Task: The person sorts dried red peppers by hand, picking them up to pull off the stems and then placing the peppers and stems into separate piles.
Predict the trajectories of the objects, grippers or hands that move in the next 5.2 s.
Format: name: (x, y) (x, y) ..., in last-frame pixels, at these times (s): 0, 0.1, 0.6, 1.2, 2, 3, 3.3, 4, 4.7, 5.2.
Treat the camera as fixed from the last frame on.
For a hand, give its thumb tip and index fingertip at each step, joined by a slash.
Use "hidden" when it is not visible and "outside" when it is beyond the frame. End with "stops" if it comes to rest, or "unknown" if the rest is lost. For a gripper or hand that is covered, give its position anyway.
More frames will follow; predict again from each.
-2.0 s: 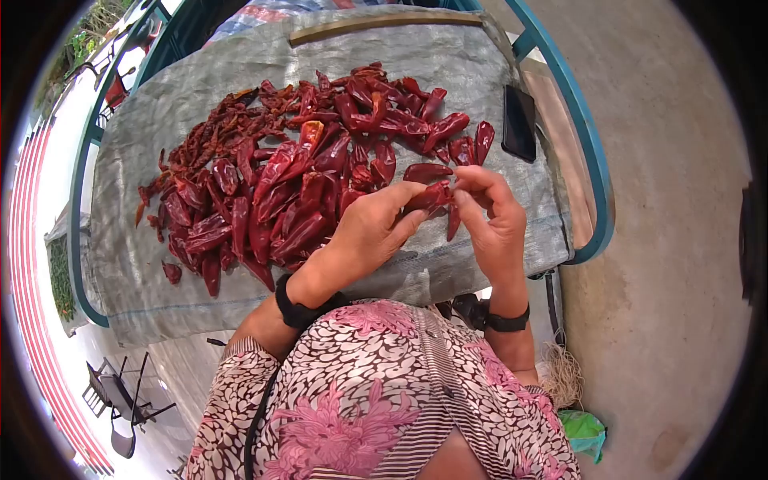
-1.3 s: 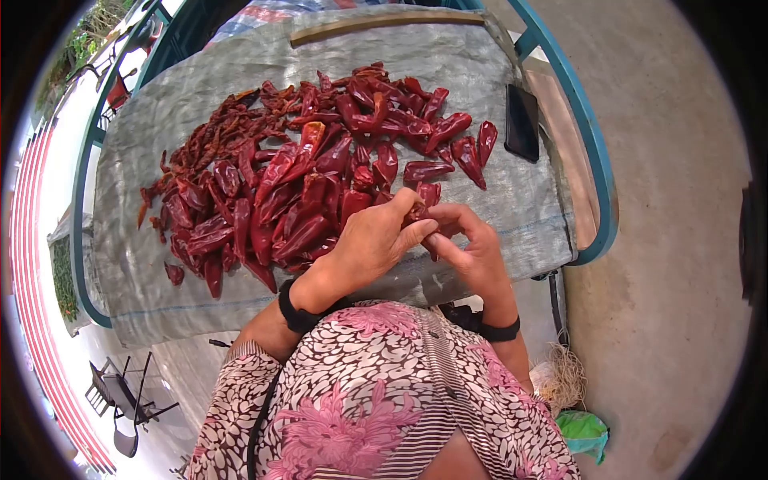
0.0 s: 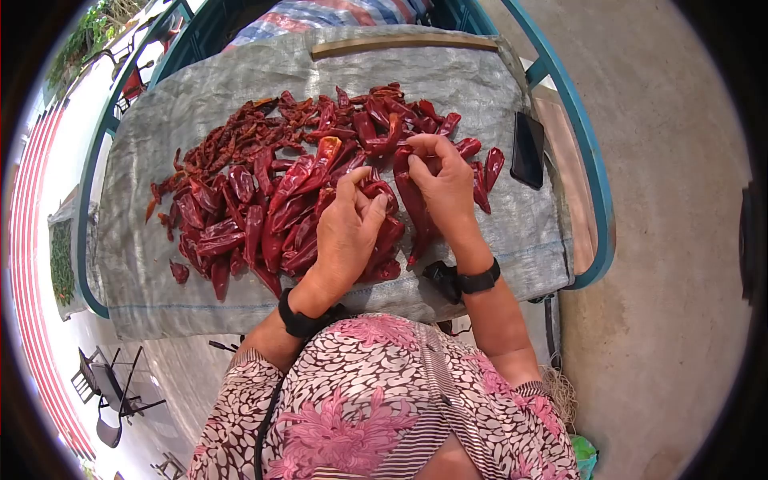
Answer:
tapered dried red pepper: (479, 187) (479, 187) (466, 184) (457, 182) (431, 197) (431, 197) (431, 197) (437, 214) stops
oval dried red pepper: (493, 168) (493, 168) (493, 168) (493, 168) (494, 163) (399, 186) (395, 183) hidden hidden hidden
wide dried red pepper: (466, 149) (466, 149) (466, 149) (466, 149) (466, 149) (460, 150) (454, 147) (446, 161) stops
left hand: (380, 199)/(365, 175) (385, 198)/(372, 175) (388, 200)/(383, 179) (407, 215)/(398, 178) (410, 228)/(417, 196) (388, 210)/(388, 173) (388, 201)/(384, 174) (365, 223)/(372, 219) (372, 247)/(377, 238) (439, 217)/(443, 214)
right hand: (407, 162)/(408, 144) (408, 174)/(404, 155) (454, 176)/(453, 160) (468, 211)/(474, 195) (486, 174)/(502, 164) (440, 164)/(445, 151) (448, 181)/(453, 175) (459, 218)/(462, 216) (458, 187)/(465, 184) (445, 239)/(449, 234)

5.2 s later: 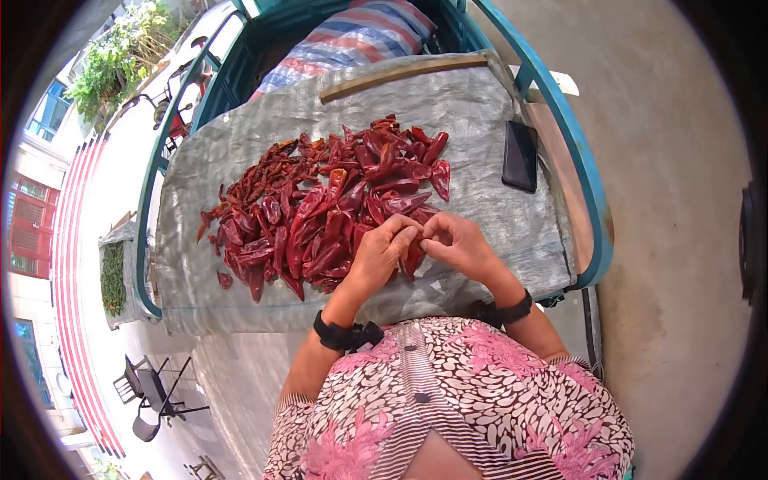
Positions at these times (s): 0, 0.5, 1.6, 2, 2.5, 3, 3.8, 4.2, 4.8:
wide dried red pepper: (440, 179) (440, 175) (417, 195) hidden hidden hidden hidden hidden hidden
slim dried red pepper: (436, 148) (436, 148) (436, 148) (436, 148) (436, 158) (403, 213) hidden hidden hidden
dark dried red pepper: hidden hidden hidden hidden hidden hidden (429, 162) (403, 196) hidden
left hand: (413, 226)/(420, 224) (404, 219)/(410, 217) (401, 221)/(403, 212) (398, 217)/(393, 201) (394, 221)/(383, 203) (411, 230)/(403, 222) (396, 235)/(394, 227) (400, 208)/(386, 181) (391, 232)/(393, 209)
right hand: (422, 245)/(427, 240) (438, 184)/(451, 173) (421, 179)/(428, 170) (422, 196)/(419, 197) (430, 156)/(436, 154) (409, 203)/(407, 197) (452, 158)/(454, 151) (430, 183)/(427, 175) (397, 166)/(404, 153)

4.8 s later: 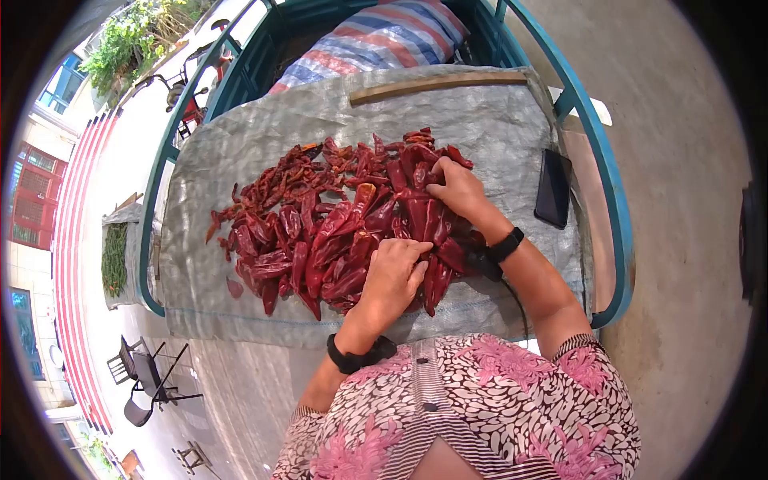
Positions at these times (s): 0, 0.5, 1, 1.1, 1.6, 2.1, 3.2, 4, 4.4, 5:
broad dried red pepper: hidden hidden hidden hidden hidden hidden (407, 195) (424, 221) (423, 222) hidden
left hand: (423, 264)/(428, 240) (424, 246)/(413, 223) (407, 240)/(395, 239) (405, 238)/(389, 222) (406, 234)/(402, 224) (409, 242)/(404, 231) (394, 234)/(378, 209) (420, 241)/(401, 214) (415, 246)/(403, 216) (409, 245)/(405, 218)
right hand: (430, 187)/(437, 173) (437, 226)/(443, 210) (428, 181)/(432, 169) (424, 184)/(425, 172) (416, 240)/(416, 224) (413, 171)/(413, 156) (400, 180)/(405, 166) (430, 207)/(428, 199) (448, 186)/(443, 182) (448, 163)/(442, 148)

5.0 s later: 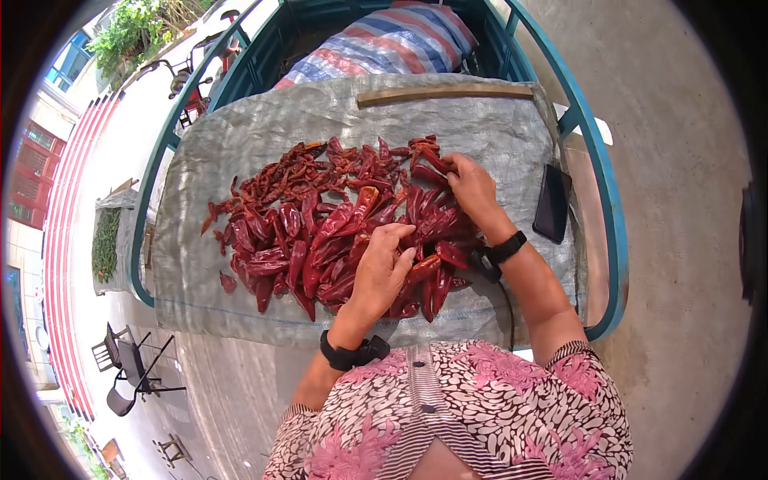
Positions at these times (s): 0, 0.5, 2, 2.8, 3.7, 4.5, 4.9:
small stubby dried red pepper: (228, 282) (228, 282) (228, 282) (228, 282) (228, 282) (252, 301) (202, 290)
left hand: (411, 250)/(408, 223) (372, 229)/(378, 225) (277, 282)/(254, 272) (262, 293)/(253, 283) (212, 283)/(212, 270) (263, 304)/(263, 293) (217, 284)/(213, 264)
right hand: (451, 171)/(447, 156) (434, 254)/(426, 233) (446, 252)/(442, 238) (262, 288)/(264, 271) (288, 290)/(279, 282) (267, 305)/(262, 288) (277, 300)/(273, 291)

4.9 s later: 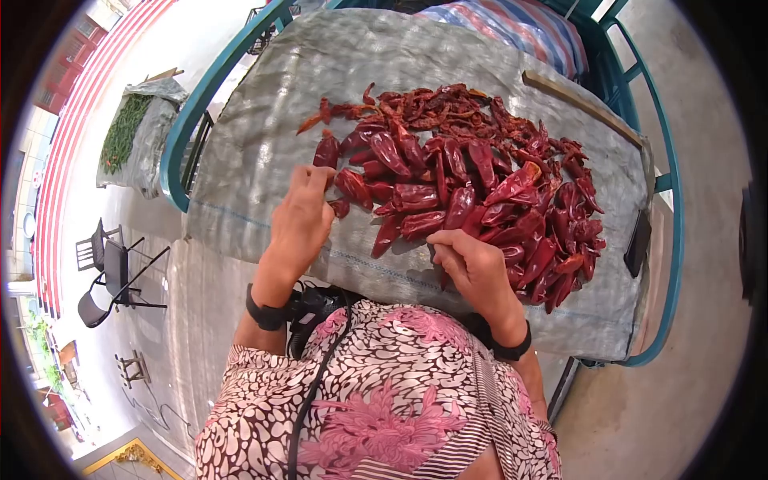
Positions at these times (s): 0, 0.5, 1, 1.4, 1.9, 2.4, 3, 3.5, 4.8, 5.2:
glossy dried red pepper: (353, 187) (379, 188) (447, 214) (425, 206) (395, 197) (362, 187) stops
left hand: (330, 204)/(334, 176) (350, 194)/(361, 175) (441, 227)/(458, 200) (386, 182)/(393, 145) (409, 166)/(406, 146) (440, 198)/(442, 181) (361, 138)/(360, 119) (345, 147)/(345, 114) (365, 166)/(367, 149) (360, 156)/(368, 143)
right hand: (438, 251)/(435, 238) (442, 245)/(442, 223) (437, 236)/(439, 218) (442, 232)/(440, 217) (452, 231)/(454, 210) (448, 231)/(451, 209) (451, 230)/(452, 209) (449, 228)/(450, 207) (463, 229)/(459, 216) (449, 238)/(447, 224)

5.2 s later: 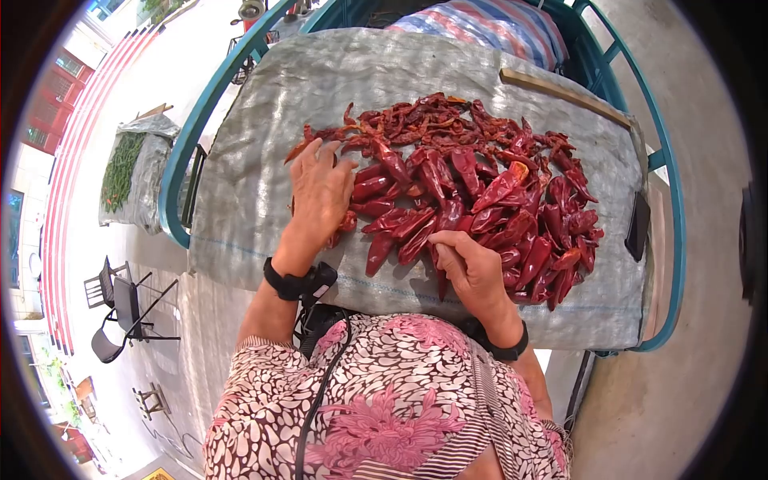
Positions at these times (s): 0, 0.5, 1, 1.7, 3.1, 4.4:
left hand: (346, 179)/(352, 166) (346, 177)/(346, 169) (415, 253)/(427, 228) (368, 164)/(384, 155) (365, 180)/(378, 159) (366, 205)/(373, 189)
right hand: (438, 250)/(434, 237) (435, 245)/(433, 226) (435, 247)/(430, 227) (448, 243)/(444, 221) (450, 242)/(444, 227) (454, 267)/(449, 250)

